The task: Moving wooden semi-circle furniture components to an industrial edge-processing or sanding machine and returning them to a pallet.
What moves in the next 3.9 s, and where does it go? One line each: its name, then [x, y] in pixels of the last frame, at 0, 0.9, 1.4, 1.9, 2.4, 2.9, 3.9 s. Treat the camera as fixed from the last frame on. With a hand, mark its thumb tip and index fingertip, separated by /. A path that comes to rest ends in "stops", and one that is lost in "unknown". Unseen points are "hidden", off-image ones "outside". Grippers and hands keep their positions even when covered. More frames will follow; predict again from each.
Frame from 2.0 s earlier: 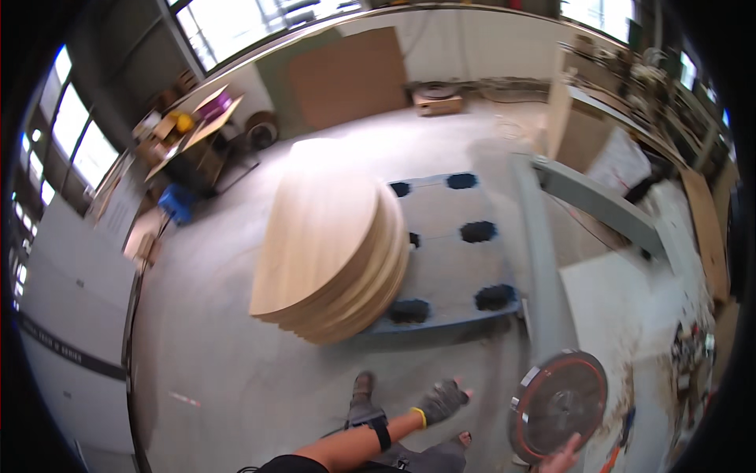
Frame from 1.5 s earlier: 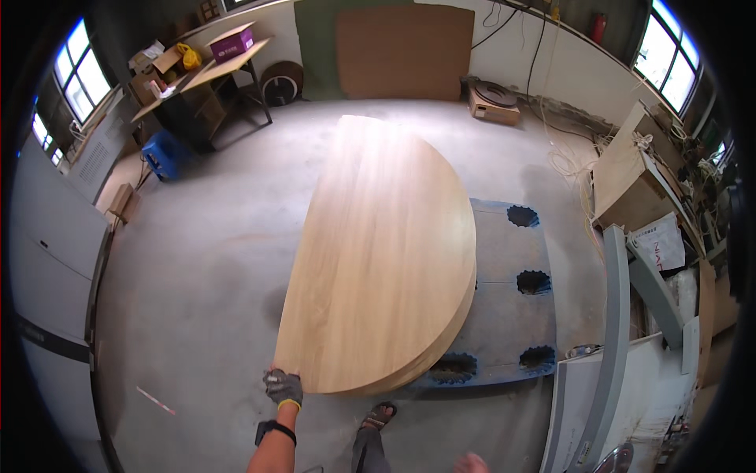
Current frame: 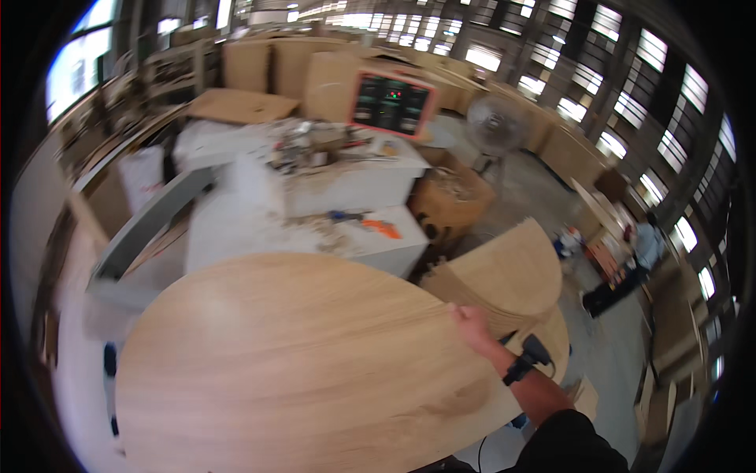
semicircular wooden panel: [307, 372] [304, 327] [302, 297] [331, 265] [301, 317] [327, 306] [369, 261]
left hand: outside/[210, 468] [233, 348]/[245, 349] [235, 313]/[250, 320] unknown
right hand: [447, 306]/[459, 322] [422, 266]/[425, 279] [383, 237]/[388, 248] [393, 249]/[401, 252] [408, 261]/[414, 274] [473, 290]/[477, 299] [465, 232]/[470, 231]

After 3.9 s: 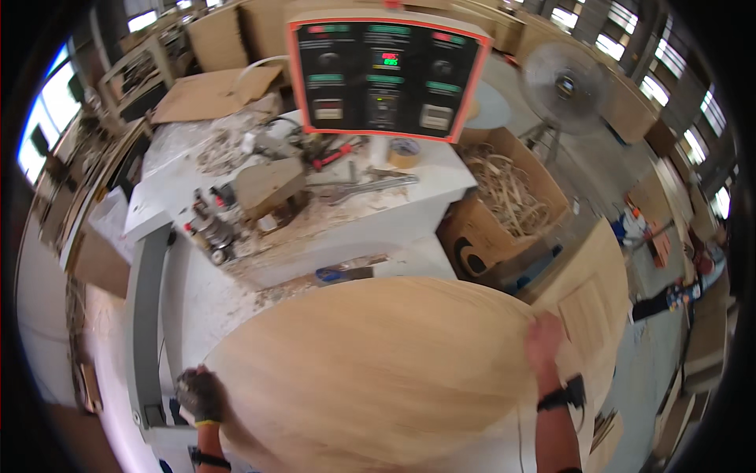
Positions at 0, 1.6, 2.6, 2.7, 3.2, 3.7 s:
semicircular wooden panel: [378, 372] [422, 383] [411, 356] [413, 355] [422, 334] [401, 330]
left hand: [199, 367]/[203, 377] [189, 400]/[184, 406] [265, 350]/[274, 356] [271, 347]/[279, 353] [284, 310]/[290, 314] [290, 269]/[294, 271]
right hand: [529, 321]/[536, 314] [582, 403]/[584, 403] [589, 401]/[600, 392] [587, 402]/[599, 393] [583, 421]/[593, 412] unknown

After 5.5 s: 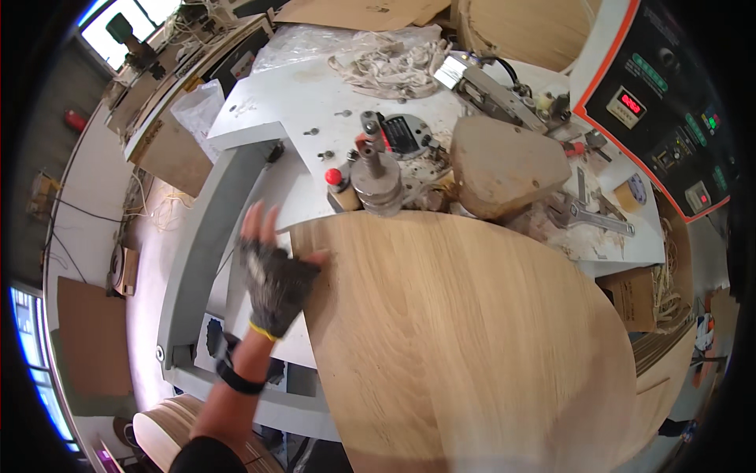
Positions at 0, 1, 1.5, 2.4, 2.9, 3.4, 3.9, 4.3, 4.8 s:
semicircular wooden panel: hidden [405, 341] [405, 348] [363, 353] [360, 365] [335, 363] [334, 350] stops
left hand: [318, 256]/[294, 228] [221, 284]/[215, 258] [289, 251]/[295, 225] [188, 308]/[190, 303] [270, 257]/[279, 228] [149, 346]/[144, 335] [161, 332]/[154, 319] [219, 254]/[213, 235] [249, 234]/[240, 229]

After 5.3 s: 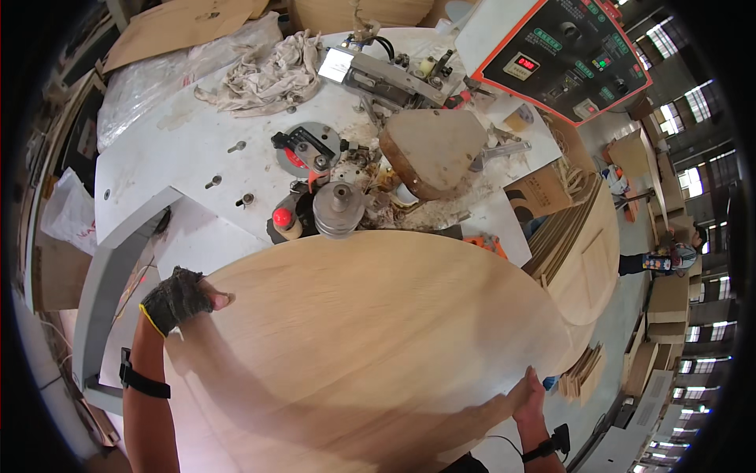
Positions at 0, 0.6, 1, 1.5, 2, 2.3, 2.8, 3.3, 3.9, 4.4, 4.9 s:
semicircular wooden panel: [366, 355] [366, 348] [363, 350] [359, 351] [337, 355] [331, 355] [308, 354] [283, 354] [239, 375] [230, 418] [272, 455]
left hand: [220, 301]/[202, 296] [239, 293]/[226, 298] [244, 299]/[233, 298] [235, 302]/[225, 303] [232, 305]/[218, 313] [226, 307]/[212, 314] [224, 307]/[204, 317] [240, 303]/[228, 298] [296, 294]/[276, 278] [304, 333]/[308, 303] outside/[383, 461]
right hand: [534, 369]/[522, 364] [523, 347]/[516, 339] [511, 330]/[503, 323] [487, 320]/[482, 303] [456, 315]/[453, 293] [438, 315]/[433, 294] [394, 320]/[394, 300] [344, 328]/[350, 310] [277, 364]/[292, 344] [266, 404]/[288, 383] [370, 416]/[353, 401]

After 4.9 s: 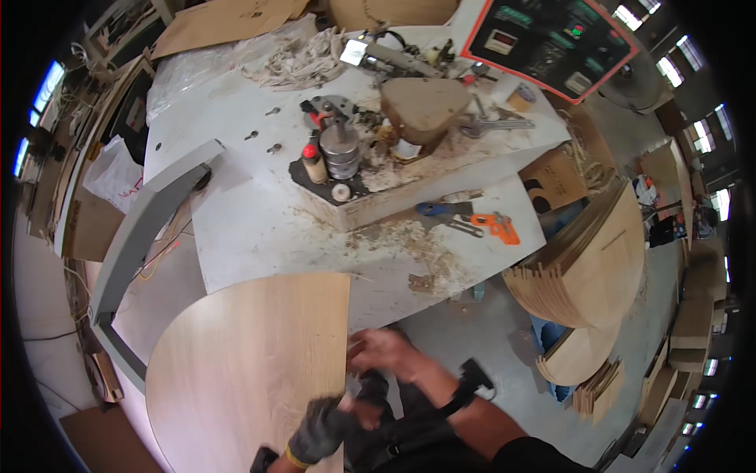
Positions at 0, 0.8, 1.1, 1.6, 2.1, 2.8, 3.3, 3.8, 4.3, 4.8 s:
semicircular wooden panel: [254, 372] [306, 422] [331, 397] [344, 409] [351, 392] [634, 266] [610, 259] [605, 265] [599, 261] [595, 258]
left hand: [351, 420]/[365, 413] outside [397, 466]/[393, 455] outside outside [663, 335]/[654, 299] [625, 204]/[623, 205] [605, 230]/[601, 218] [607, 218]/[600, 205] [583, 330]/[586, 316]
right hand: [360, 356]/[349, 344] [453, 350]/[439, 358] [491, 433]/[494, 441] [291, 324]/[294, 297] [267, 337]/[307, 319] [670, 320]/[660, 320] [600, 347]/[590, 343] [616, 336]/[610, 333] [615, 320]/[606, 319] [589, 361]/[591, 364]

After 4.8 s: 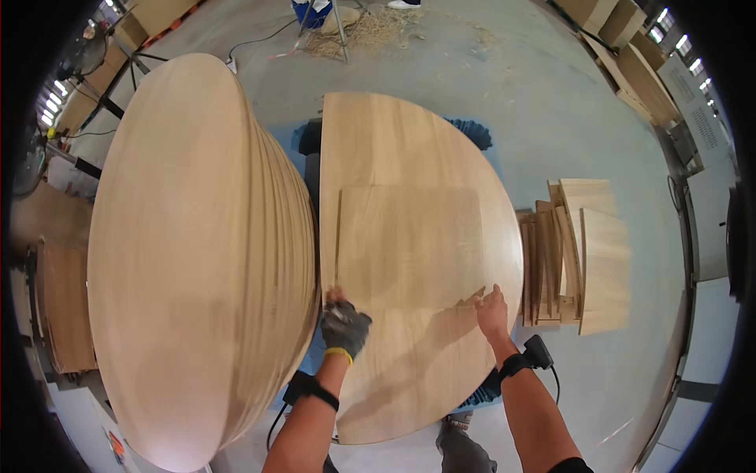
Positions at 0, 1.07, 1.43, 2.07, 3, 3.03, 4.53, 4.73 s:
small rectangular wooden board: [410, 248] [431, 348] [186, 237] [211, 226] stops
left hand: [356, 320]/[329, 297] outside/[237, 465] [174, 450]/[175, 448] outside unknown
right hand: [469, 300]/[488, 287] [523, 400]/[506, 383] [193, 326]/[203, 303] [222, 372]/[229, 365] outside outside unknown

